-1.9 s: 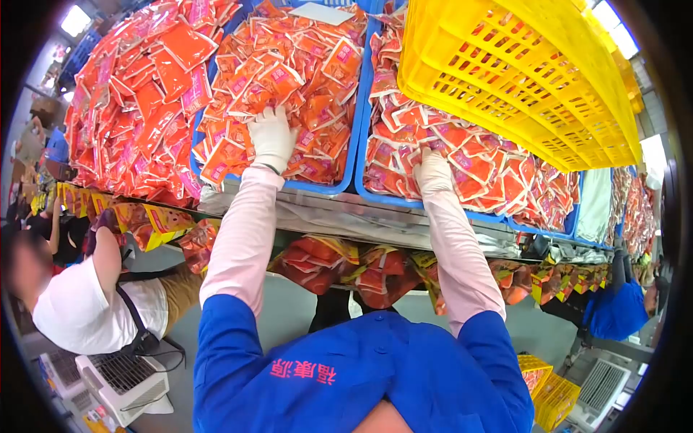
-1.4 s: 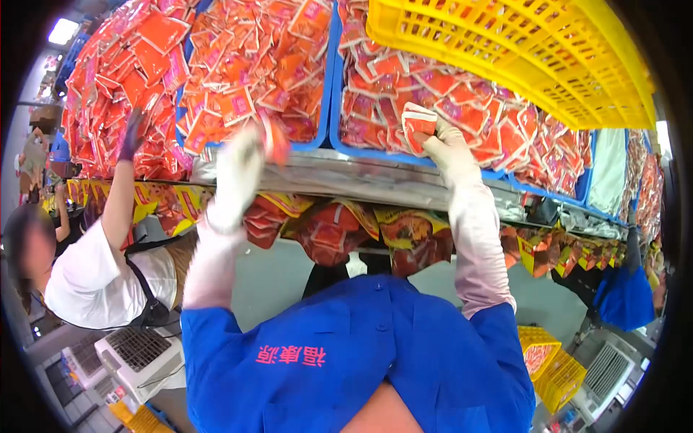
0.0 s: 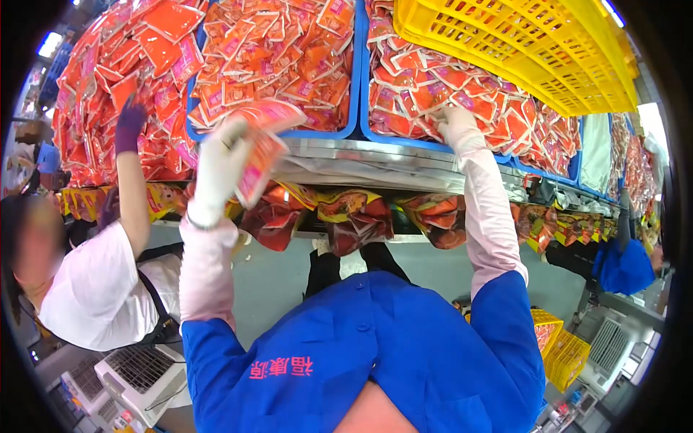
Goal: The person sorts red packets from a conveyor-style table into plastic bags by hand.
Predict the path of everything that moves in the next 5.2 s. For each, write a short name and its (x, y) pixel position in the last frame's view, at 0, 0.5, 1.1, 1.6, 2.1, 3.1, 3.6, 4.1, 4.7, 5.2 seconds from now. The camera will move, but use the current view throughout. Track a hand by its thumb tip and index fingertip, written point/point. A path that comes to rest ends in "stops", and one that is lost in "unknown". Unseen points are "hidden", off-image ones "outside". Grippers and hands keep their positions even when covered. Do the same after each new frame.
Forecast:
orange sauce packets: (261, 146) (296, 268) (261, 272) (236, 266) hidden hidden hidden hidden hidden hidden
red packets with white edges: (439, 116) (325, 219) (268, 215) (281, 206) (295, 197) hidden hidden hidden hidden hidden
yellow and red plastic bag: (355, 220) (355, 220) (265, 232) (244, 209) (220, 216) hidden hidden hidden hidden hidden
yellow and red plastic bag: hidden hidden hidden hidden hidden (405, 220) (405, 220) (276, 195) (235, 204) hidden
yellow and red plastic bag: hidden hidden hidden hidden hidden hidden hidden hidden (403, 222) (292, 212)
left hand: (251, 143)/(251, 140) (295, 241)/(296, 242) (265, 248)/(258, 241) (234, 250)/(232, 234) (300, 233)/(295, 222) (257, 97)/(248, 92) (237, 156)/(240, 150) (259, 241)/(260, 241) (246, 103)/(249, 96) (252, 249)/(252, 237)
right hand: (435, 124)/(435, 115) (347, 197)/(341, 190) (278, 210)/(272, 200) (252, 224)/(250, 210) (309, 193)/(301, 183) (413, 135)/(417, 130) (299, 167)/(291, 162) (263, 227)/(266, 223) (395, 125)/(399, 120) (392, 108)/(395, 108)

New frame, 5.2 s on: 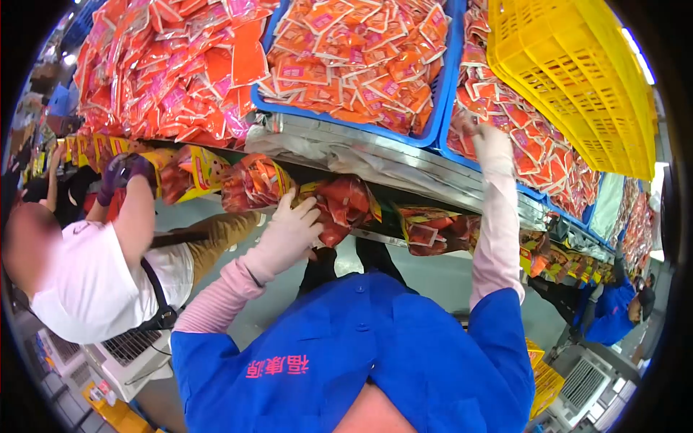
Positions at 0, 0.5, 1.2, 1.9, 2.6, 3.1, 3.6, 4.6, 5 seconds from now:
yellow and red plastic bag: (343, 206) (316, 182) hidden hidden hidden hidden hidden hidden hidden
yellow and red plastic bag: hidden hidden (368, 211) (313, 195) hidden hidden hidden hidden hidden
yellow and red plastic bag: hidden hidden hidden hidden (439, 218) (310, 194) (276, 196) hidden hidden
left hand: (314, 241)/(318, 227) (302, 222)/(302, 222) (327, 151)/(337, 144) (303, 226)/(301, 225) (304, 174)/(324, 163) (294, 231)/(297, 229) (287, 124)/(288, 120) (297, 216)/(291, 216) (336, 102)/(325, 98)
right hand: (473, 133)/(474, 133) (308, 208)/(309, 206) (446, 145)/(448, 140) (301, 210)/(302, 207) (489, 137)/(489, 135) (318, 215)/(315, 208) (291, 198)/(280, 180) (305, 212)/(305, 209) (466, 136)/(476, 122)

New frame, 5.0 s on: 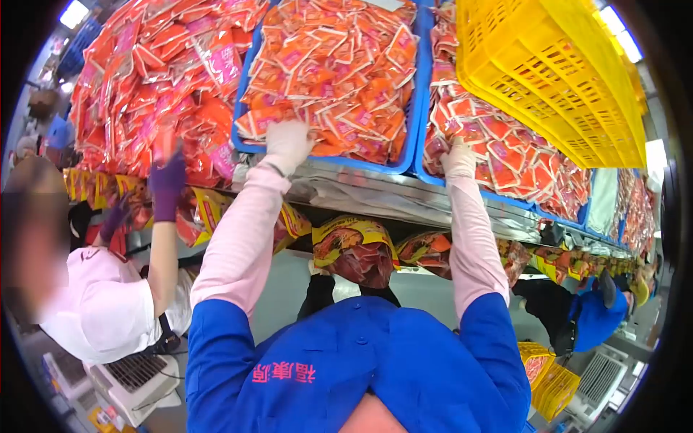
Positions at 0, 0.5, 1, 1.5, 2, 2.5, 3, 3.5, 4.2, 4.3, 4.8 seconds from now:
orange sauce packet: hidden hidden hidden (287, 137) (311, 247) hidden hidden hidden hidden hidden hidden
red packet with white edges: hidden hidden hidden hidden hidden hidden (432, 158) (318, 229) hidden hidden hidden
yellow and red plastic bag: (428, 251) (321, 233) (292, 226) (273, 223) hidden hidden hidden hidden hidden hidden hidden
yellow and red plastic bag: hidden hidden hidden (425, 252) (326, 230) (294, 222) (284, 230) hidden hidden hidden hidden
yellow and red plastic bag: hidden hidden hidden hidden hidden hidden hidden hidden (401, 247) (401, 247) (366, 235)
left hand: (310, 139)/(300, 135) (325, 273)/(329, 263) (285, 251)/(281, 248) (263, 151)/(268, 144) (295, 265)/(298, 255) (281, 262)/(278, 257) (319, 156)/(322, 148) (308, 241)/(307, 225) (295, 156)/(287, 147) (301, 139)/(292, 131) (354, 256)/(361, 248)
right hand: (445, 156)/(455, 140) (331, 266)/(327, 255) (297, 251)/(290, 244) (445, 153)/(451, 148) (450, 157)/(454, 154) (288, 249)/(290, 245) (430, 158)/(428, 142) (327, 239)/(318, 216) (428, 152)/(430, 143) (435, 151)/(441, 136) (405, 218)/(395, 200)

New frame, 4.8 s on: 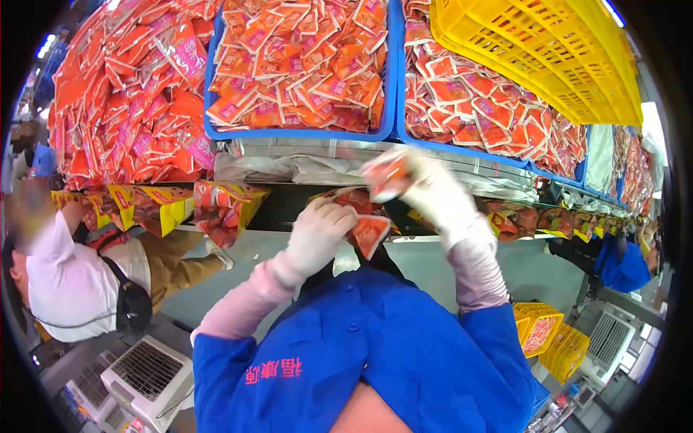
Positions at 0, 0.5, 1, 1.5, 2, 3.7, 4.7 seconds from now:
yellow and red plastic bag: (352, 208) (319, 206) (292, 212) hidden hidden hidden hidden
yellow and red plastic bag: hidden hidden hidden (372, 206) (330, 211) hidden hidden
yellow and red plastic bag: hidden hidden hidden hidden hidden (447, 217) (392, 218)
left hand: (340, 232)/(347, 223) (306, 222)/(304, 217) (230, 112)/(228, 109) (360, 235)/(369, 223) (311, 241)/(313, 238) (304, 223)/(298, 215) (376, 247)/(378, 225)
right hand: (388, 186)/(375, 168) (322, 228)/(322, 222) (416, 104)/(422, 97) (448, 112)/(446, 106) (341, 226)/(338, 221) (322, 216)/(320, 208) (444, 172)/(446, 170)

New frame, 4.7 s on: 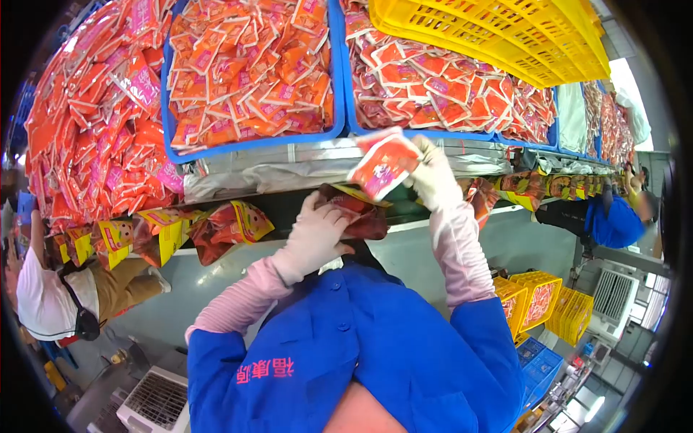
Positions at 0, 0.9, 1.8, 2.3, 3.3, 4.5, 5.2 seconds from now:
red packet with white edges: hidden hidden (365, 187) (348, 169) hidden hidden hidden
orange sauce packet: hidden hidden (221, 51) (279, 138) hidden hidden hidden
yellow and red plastic bag: hidden hidden hidden hidden hidden (322, 208) (290, 218)
left hand: (345, 244)/(342, 222) (275, 251)/(276, 249) (244, 90)/(235, 75) (284, 155)/(288, 131) (257, 137)/(249, 129) (303, 242)/(302, 243) (267, 121)/(248, 103)
right hand: (397, 158)/(400, 155) (284, 220)/(292, 217) (361, 188)/(356, 184) (353, 183)/(344, 166) (381, 118)/(383, 113) (313, 220)/(317, 216) (367, 213)/(359, 202)

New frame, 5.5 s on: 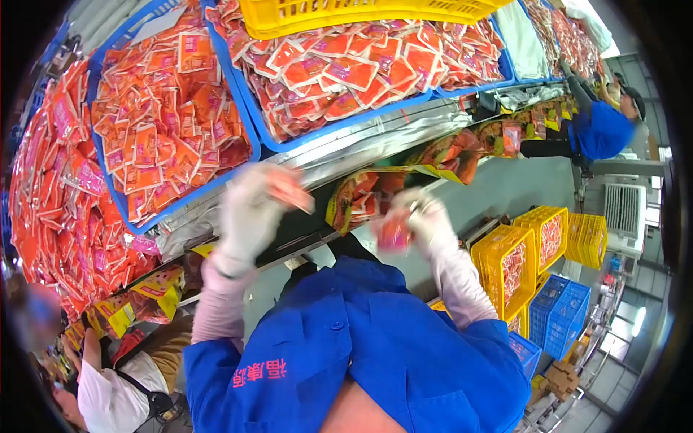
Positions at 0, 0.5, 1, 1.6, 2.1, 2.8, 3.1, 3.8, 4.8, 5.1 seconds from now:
red packet with white edges: hidden hidden hidden (296, 103) (349, 116) hidden hidden hidden hidden hidden
orange sauce packet: hidden hidden hidden (166, 154) (368, 217) hidden hidden hidden hidden hidden
red packet with white edges: hidden hidden hidden hidden hidden hidden (307, 82) (340, 173) hidden hidden
yellow and red plastic bag: (363, 198) (327, 208) (254, 248) (254, 248) (254, 248) hidden hidden hidden hidden hidden
yellow and red plastic bag: hidden hidden hidden (367, 196) (339, 202) (281, 222) (204, 280) (204, 280) hidden hidden
left hand: (282, 195)/(285, 185) (316, 244)/(315, 246) (252, 227)/(246, 223) (188, 169)/(181, 163) (344, 235)/(344, 225) (286, 259)/(282, 258) (190, 142)/(176, 138) (313, 250)/(318, 241) (182, 139)/(178, 138) (240, 202)/(242, 188)
right hand: (394, 218)/(390, 213) (336, 229)/(334, 229) (321, 157)/(324, 153) (314, 100)/(305, 91) (374, 120)/(364, 88) (292, 243)/(292, 243) (313, 93)/(315, 72) (343, 173)/(336, 158) (305, 112)/(317, 93) (276, 94)/(306, 83)

